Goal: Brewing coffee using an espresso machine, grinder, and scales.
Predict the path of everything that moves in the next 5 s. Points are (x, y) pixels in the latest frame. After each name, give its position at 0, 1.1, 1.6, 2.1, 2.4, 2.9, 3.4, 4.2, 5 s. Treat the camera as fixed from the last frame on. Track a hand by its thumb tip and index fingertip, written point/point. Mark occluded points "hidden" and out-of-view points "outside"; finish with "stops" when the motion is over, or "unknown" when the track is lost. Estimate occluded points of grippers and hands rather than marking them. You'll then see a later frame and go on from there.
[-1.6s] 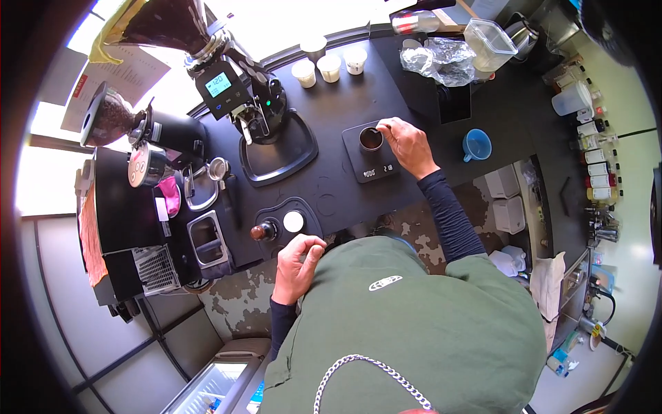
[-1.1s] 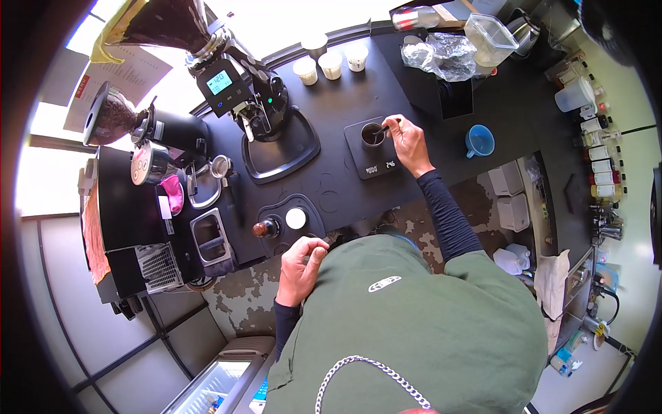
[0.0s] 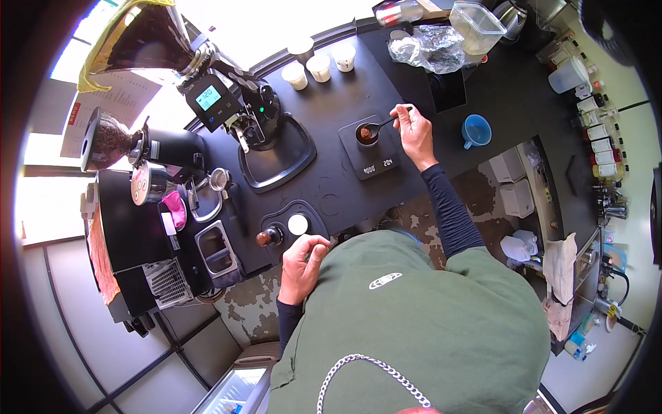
small black spoon: hidden (381, 127) (382, 125) (382, 126) (382, 126) (382, 126) (384, 123) (328, 51) hidden
left hand: (324, 245)/(325, 245) (324, 246)/(324, 246) (324, 245)/(324, 244) (324, 246)/(324, 245) (322, 247)/(323, 246) (323, 246)/(323, 246) (325, 245)/(325, 245) (313, 248)/(314, 246) (280, 253)/(286, 253)

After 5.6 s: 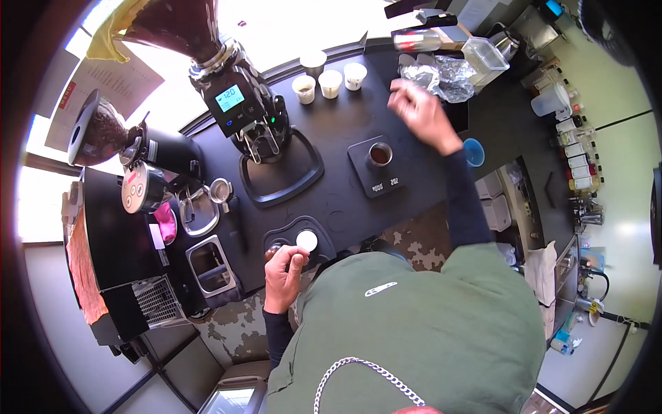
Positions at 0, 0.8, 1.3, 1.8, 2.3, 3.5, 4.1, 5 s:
steel dosing cup: (380, 155) (376, 154) (377, 153) (377, 153) (377, 153) (354, 239) (300, 365) (305, 350)
portafilter with black handle: (220, 191) (220, 191) (220, 191) (231, 185) (295, 232) (353, 249) (301, 327) (307, 357)
left hand: (303, 254)/(305, 255) (387, 241)/(382, 241) (239, 231)/(240, 232) (243, 213)/(236, 216) (310, 268)/(300, 259) (366, 295)/(348, 286) (326, 355)/(328, 337) (320, 377)/(325, 371)
right hand: (393, 101)/(395, 85) (369, 166)/(371, 138) (395, 145)/(404, 121) (354, 170)/(358, 144) (296, 247)/(279, 198) (351, 259)/(336, 227) (304, 361)/(284, 345) (318, 348)/(264, 351)

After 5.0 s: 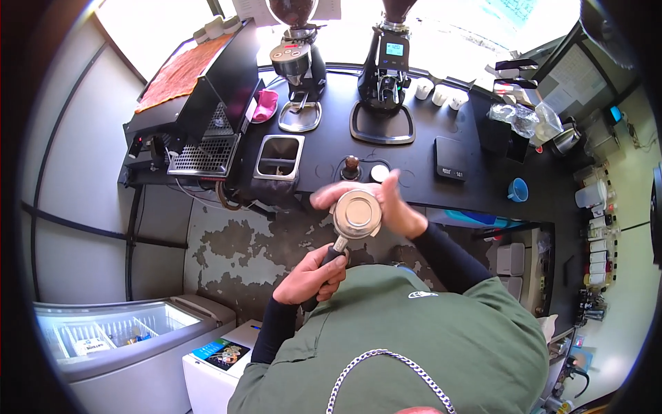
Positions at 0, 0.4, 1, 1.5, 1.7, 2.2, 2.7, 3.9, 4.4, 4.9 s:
steel dosing cup: (358, 211) (341, 192) (345, 186) (342, 191) (347, 191) (329, 204) (360, 224) (358, 224) (388, 228) (348, 198)
portafilter with black handle: (353, 221) (335, 206) (338, 201) (332, 203) (335, 205) (328, 215) (345, 230) (349, 232) (362, 237) (345, 209)
left hand: (344, 260)/(348, 263) (339, 249)/(336, 256) (347, 244)/(349, 247) (341, 244)/(343, 249) (344, 247)/(344, 250) (342, 251)/(342, 254) (349, 266)/(345, 272) (357, 259)/(352, 269) (371, 271)/(363, 280) (360, 228)/(360, 236)
right hand: (412, 156)/(326, 184) (399, 156)/(332, 164) (404, 152)/(325, 154) (394, 240)/(346, 154) (352, 265)/(330, 173) (335, 262)/(316, 185) (411, 119)/(345, 136) (355, 284)/(324, 203) (422, 140)/(341, 150) (358, 218)/(357, 181)

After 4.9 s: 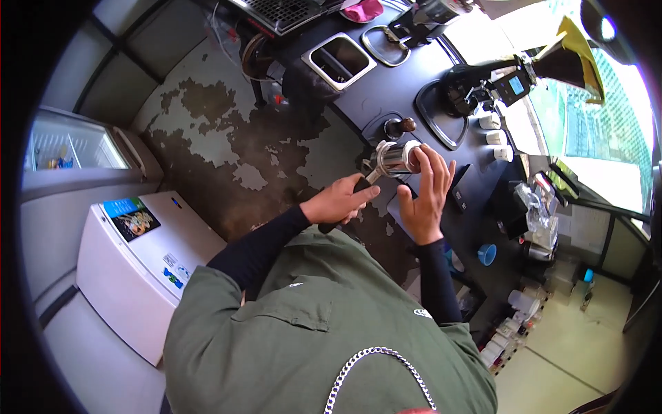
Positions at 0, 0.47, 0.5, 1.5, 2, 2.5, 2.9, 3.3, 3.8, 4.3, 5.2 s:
steel dosing cup: (399, 157) (389, 154) (385, 152) (390, 146) (397, 144) (414, 185) (487, 119) (481, 105) stops
portafilter with black handle: (381, 161) (374, 159) (372, 157) (373, 152) (370, 151) (368, 150) (355, 152) (345, 156) (357, 158) (368, 154) (373, 155)
round silver-topped coffee distributor: (418, 152) (418, 152) (418, 152) (418, 152) (418, 152) (418, 152) (418, 152) (418, 152) (413, 154) (392, 144) (384, 148)
left hand: (379, 189)/(367, 194) (373, 178)/(364, 180) (373, 178)/(364, 179) (368, 172)/(361, 176) (365, 172)/(356, 178) (363, 174)/(352, 179) (352, 175)/(339, 182) (345, 180)/(335, 186) (353, 180)/(343, 188) (363, 177)/(354, 183) (369, 176)/(360, 184)
right hand: (396, 183)/(419, 151) (378, 176)/(400, 149) (378, 173)/(399, 148) (380, 158)/(399, 137) (380, 157)/(398, 134) (400, 195)/(398, 182) (465, 116)/(475, 120) (464, 92)/(480, 107) (394, 166)/(410, 143) (378, 158)/(386, 132) (378, 164)/(386, 136)

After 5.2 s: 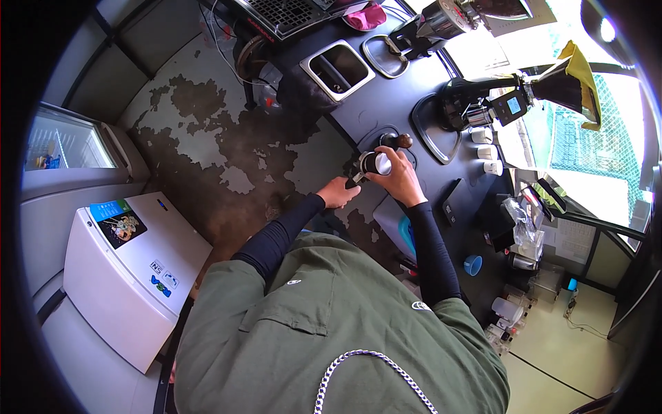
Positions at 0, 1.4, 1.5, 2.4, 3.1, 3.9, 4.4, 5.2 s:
right hand: (370, 177)/(379, 149) (364, 174)/(378, 153) (370, 180)/(380, 157) (360, 176)/(371, 150) (358, 160)/(374, 148) (384, 177)/(378, 148) (364, 176)/(378, 153) (364, 174)/(379, 154)

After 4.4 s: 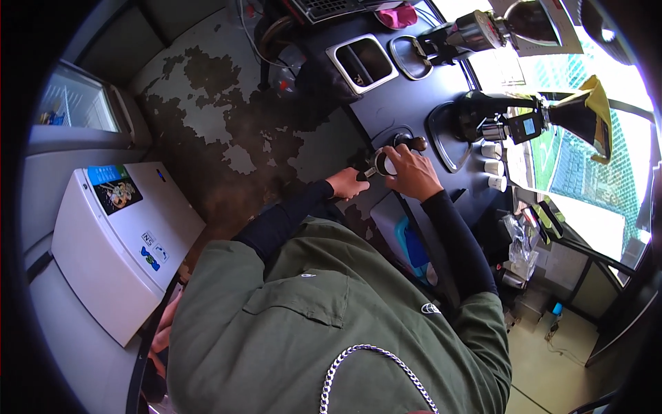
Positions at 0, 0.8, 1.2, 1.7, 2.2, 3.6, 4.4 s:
portafilter with black handle: (381, 165) (372, 160) (371, 159) (366, 158) (370, 161) (374, 160) (376, 161)
round silver-topped coffee distributor: (388, 164) (381, 158) (379, 156) (378, 155) (379, 160) (433, 163) hidden
left hand: (368, 186)/(361, 188) (362, 185)/(354, 188) stops
right hand: (375, 172)/(391, 152) (373, 171)/(390, 153) (372, 172)/(387, 152) (376, 172)/(371, 153) (377, 179)/(369, 151) (424, 168)/(440, 156) (410, 146)/(424, 147)

